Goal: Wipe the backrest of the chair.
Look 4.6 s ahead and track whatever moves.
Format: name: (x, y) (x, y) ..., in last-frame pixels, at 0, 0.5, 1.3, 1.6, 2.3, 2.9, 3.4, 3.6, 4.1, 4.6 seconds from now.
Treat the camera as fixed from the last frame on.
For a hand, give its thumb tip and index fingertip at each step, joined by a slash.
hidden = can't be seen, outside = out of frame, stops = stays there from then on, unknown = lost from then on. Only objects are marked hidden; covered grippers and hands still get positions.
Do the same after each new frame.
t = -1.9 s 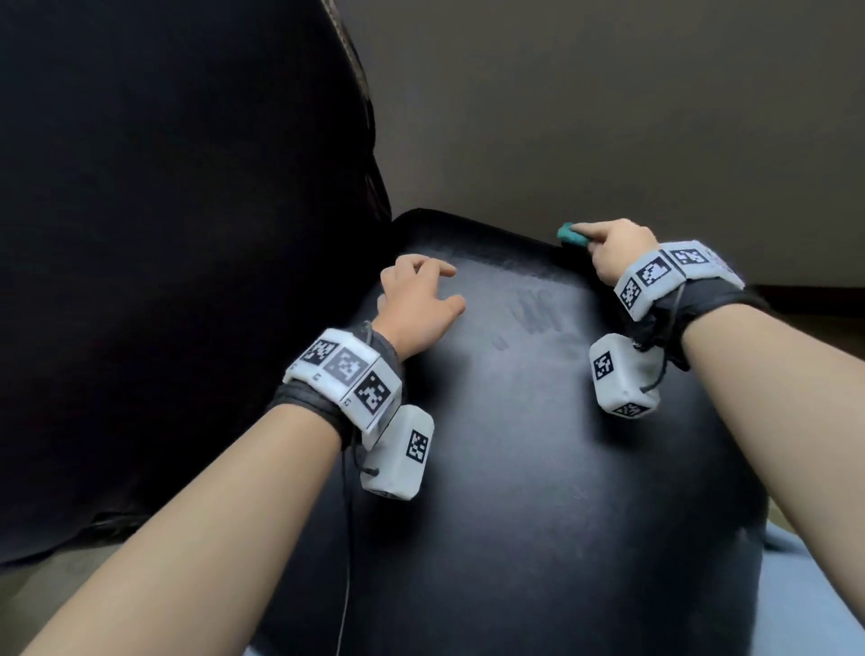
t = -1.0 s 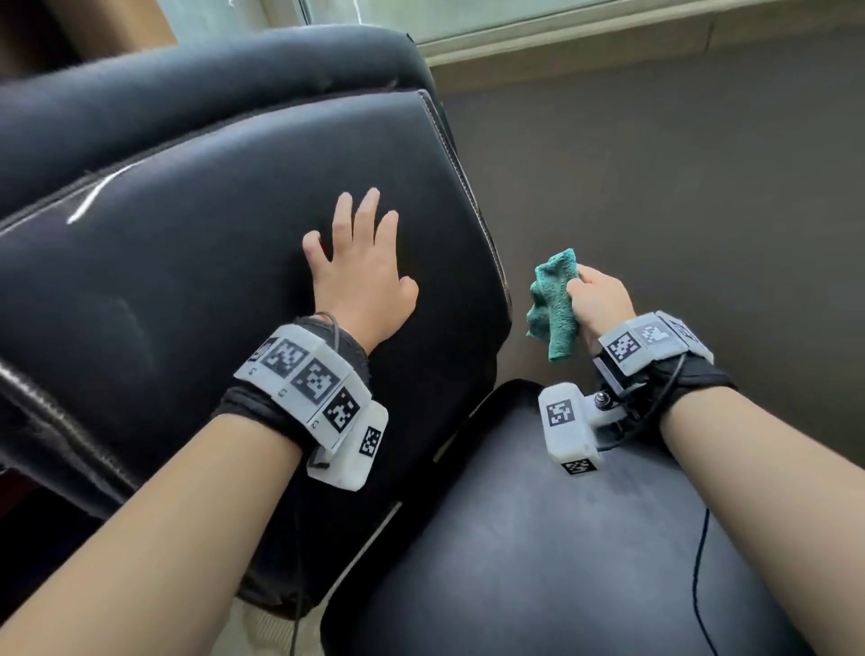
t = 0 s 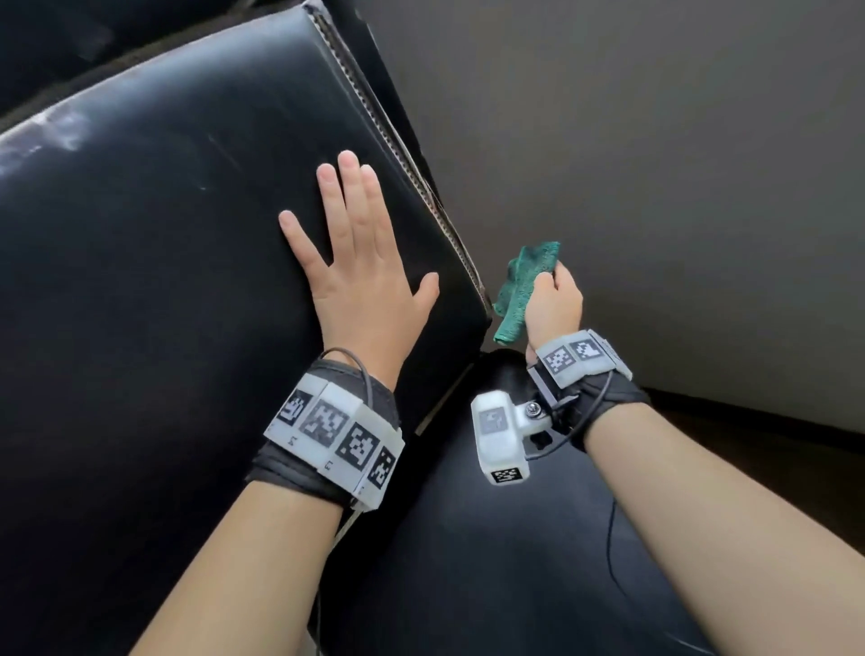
teal cleaning cloth: (522, 288) (508, 310) (492, 338) (492, 339) (477, 318) (484, 305) (478, 309) (463, 278) (481, 303) (472, 295)
left hand: (432, 269)/(353, 170) (430, 277)/(357, 175) (425, 282)/(352, 180) (410, 293)/(355, 182) (400, 305)/(364, 190) (389, 302)/(359, 192) (394, 306)/(355, 194) (389, 308)/(357, 194) (385, 310)/(353, 198) (385, 311)/(351, 200)
right hand: (539, 281)/(529, 256) (514, 309)/(511, 282) (493, 334)/(502, 326) (498, 341)/(510, 323) (478, 326)/(486, 296) (488, 302)/(494, 294) (483, 302)/(486, 286) (476, 279)/(475, 251) (481, 307)/(489, 282) (477, 290)/(472, 270)

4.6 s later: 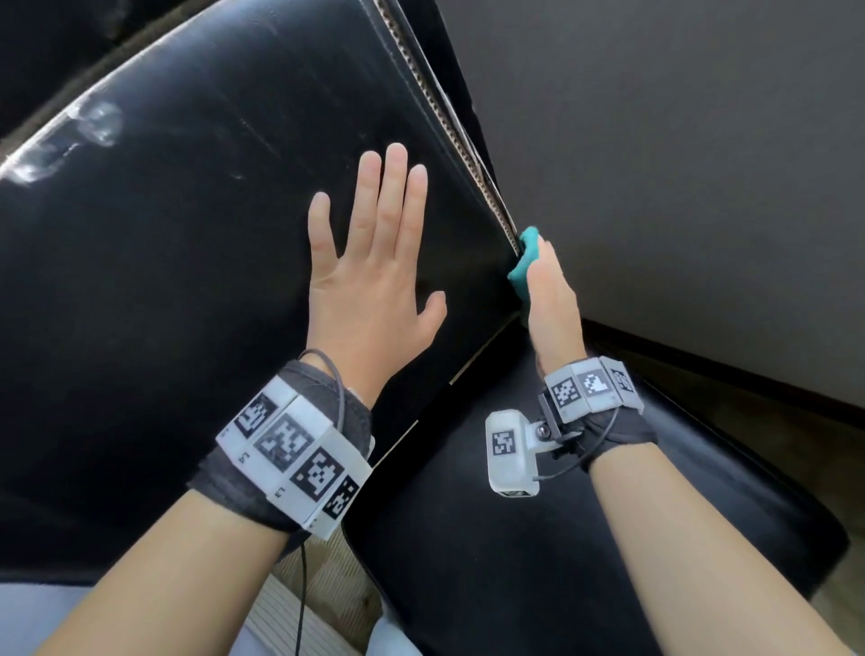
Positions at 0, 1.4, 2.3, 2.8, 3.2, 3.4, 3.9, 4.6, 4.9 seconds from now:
teal cleaning cloth: (522, 265) (546, 249) (542, 301) (499, 301) (497, 289) (504, 278) (501, 300) (499, 268) (512, 270)
left hand: (429, 285)/(401, 169) (424, 285)/(405, 172) (417, 281)/(408, 175) (414, 282)/(410, 174) (414, 278)/(407, 177) (412, 277)/(408, 177) (412, 280)/(410, 178) stops
right hand: (528, 262)/(526, 236) (534, 256)/(548, 241) (568, 284)/(560, 280) (518, 287)/(526, 273) (511, 285)/(509, 266) (482, 302)/(504, 259) (505, 296)/(527, 257) (497, 284)/(510, 246) (515, 284)/(517, 253)

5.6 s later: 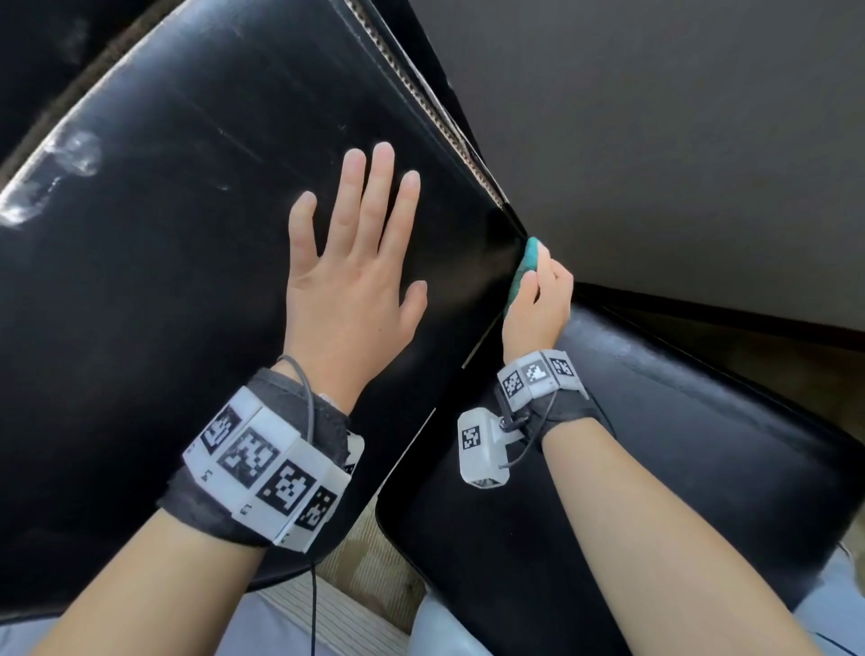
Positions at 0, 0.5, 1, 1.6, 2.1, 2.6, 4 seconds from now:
teal cleaning cloth: (524, 268) (518, 283) (518, 306) (508, 240) (487, 198) (454, 161) (383, 82)
left hand: (409, 273)/(394, 173) (410, 274)/(395, 172) (416, 277)/(400, 173) (416, 276)/(397, 172) (315, 231)/(279, 93) (350, 243)/(289, 95) (341, 258)/(276, 102)
right hand: (535, 276)/(534, 248) (533, 291)/(531, 265) (532, 293)/(532, 270) (520, 254)/(519, 225) (492, 217)/(496, 185) (460, 186)/(452, 153) (393, 112)/(374, 76)

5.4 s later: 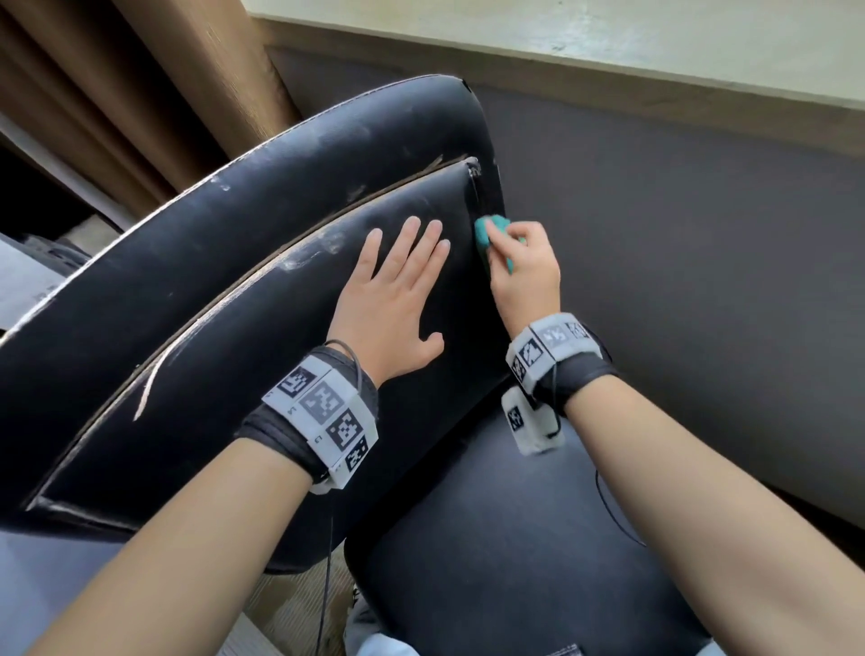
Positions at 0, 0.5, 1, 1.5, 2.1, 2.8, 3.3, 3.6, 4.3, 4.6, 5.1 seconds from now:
teal cleaning cloth: (491, 234) (477, 171) (478, 188) (471, 173) (471, 169) (466, 211) (464, 204) (465, 182) (451, 177) stops
left hand: (443, 323)/(444, 230) (442, 324)/(440, 228) (443, 326)/(441, 230) (440, 328)/(434, 234) (434, 321)/(443, 232) (376, 350)/(356, 257) (376, 354)/(356, 260) (375, 353)/(360, 259) (376, 346)/(365, 251) stops
right hand: (493, 246)/(485, 229) (477, 183)/(471, 165) (481, 198)/(473, 182) (471, 190)/(463, 172) (469, 185)/(466, 159) (474, 190)/(457, 156) (449, 230)/(450, 166) (472, 213)/(455, 160) (468, 204)/(444, 169) (441, 217)/(437, 171) (465, 206)/(449, 160)

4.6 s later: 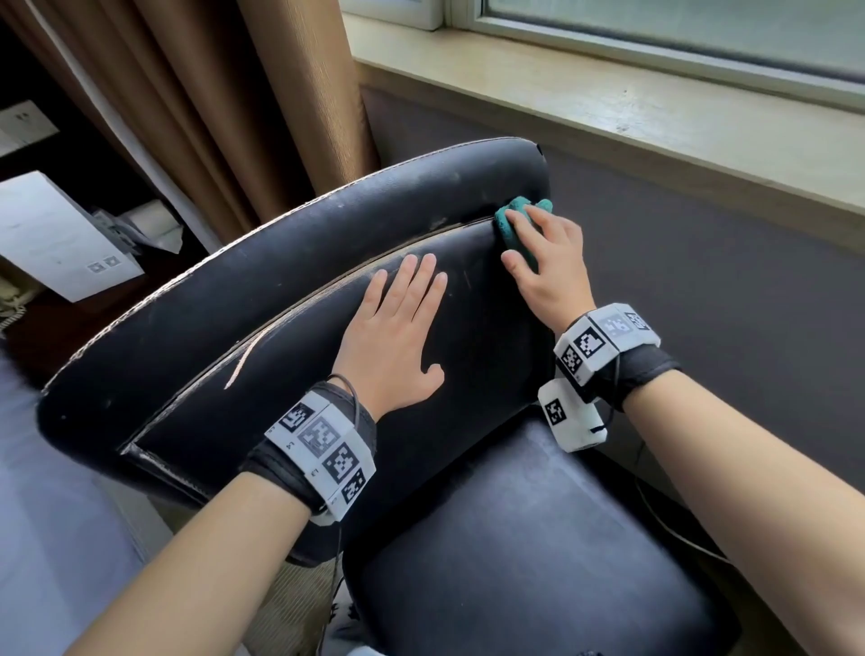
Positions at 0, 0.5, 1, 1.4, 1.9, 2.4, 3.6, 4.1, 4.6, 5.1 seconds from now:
teal cleaning cloth: (518, 220) (519, 217) (537, 212) (535, 212) (525, 215) (518, 228) (437, 253) (431, 249) (418, 258) (418, 265)
left hand: (441, 353)/(441, 267) (439, 354)/(441, 267) (443, 352)/(441, 265) (445, 356)/(442, 268) (439, 359)/(435, 272) (419, 357)/(429, 278) (358, 372)/(352, 287) (290, 358)/(266, 276) (291, 358)/(266, 275) (308, 364)/(268, 272)
right hand: (507, 251)/(509, 212) (529, 245)/(520, 205) (547, 240)/(529, 203) (549, 242)/(528, 206) (533, 242)/(518, 209) (511, 257)/(508, 216) (433, 287)/(409, 246) (430, 284)/(407, 240) (418, 287)/(394, 259) (387, 285)/(371, 264)

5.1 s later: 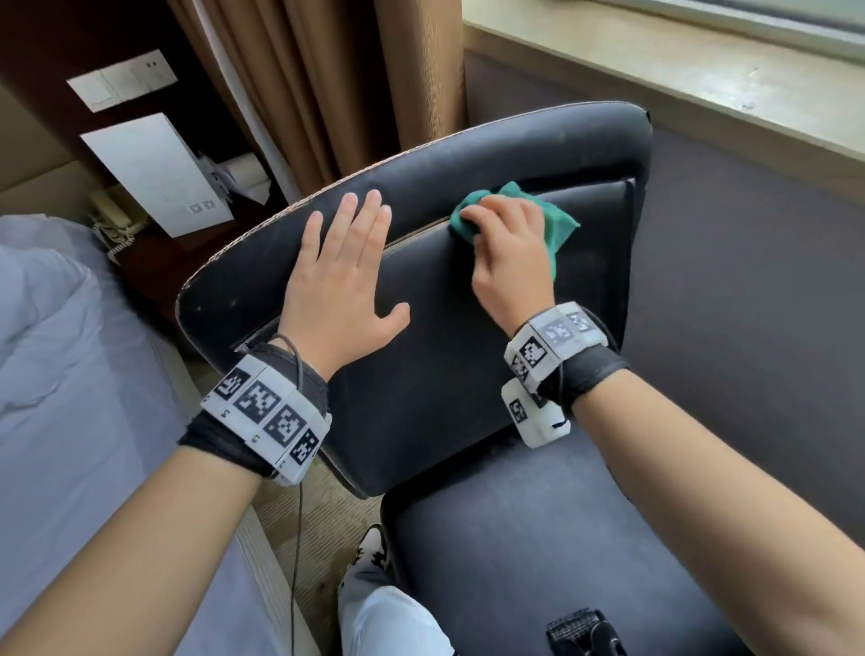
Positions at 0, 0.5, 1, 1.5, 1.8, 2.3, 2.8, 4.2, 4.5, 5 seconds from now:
teal cleaning cloth: (516, 220) (573, 201) (499, 222) (547, 200) (519, 221) (485, 217) (488, 227) (402, 251) (457, 241) (414, 264)
left hand: (399, 300)/(378, 208) (402, 295)/(377, 209) (401, 298)/(377, 209) (401, 299)/(378, 210) (403, 299)/(379, 211) (395, 297)/(380, 205) (392, 298)/(380, 205) (296, 347)/(271, 259) (306, 347)/(274, 262) (308, 345)/(277, 262)
right hand: (484, 236)/(470, 215) (548, 212)/(547, 192) (476, 264)/(457, 222) (537, 225)/(537, 197) (478, 235)/(481, 213) (488, 245)/(482, 212) (455, 249)/(459, 218) (411, 272)/(394, 247) (444, 263)/(440, 228) (410, 295)/(383, 259)

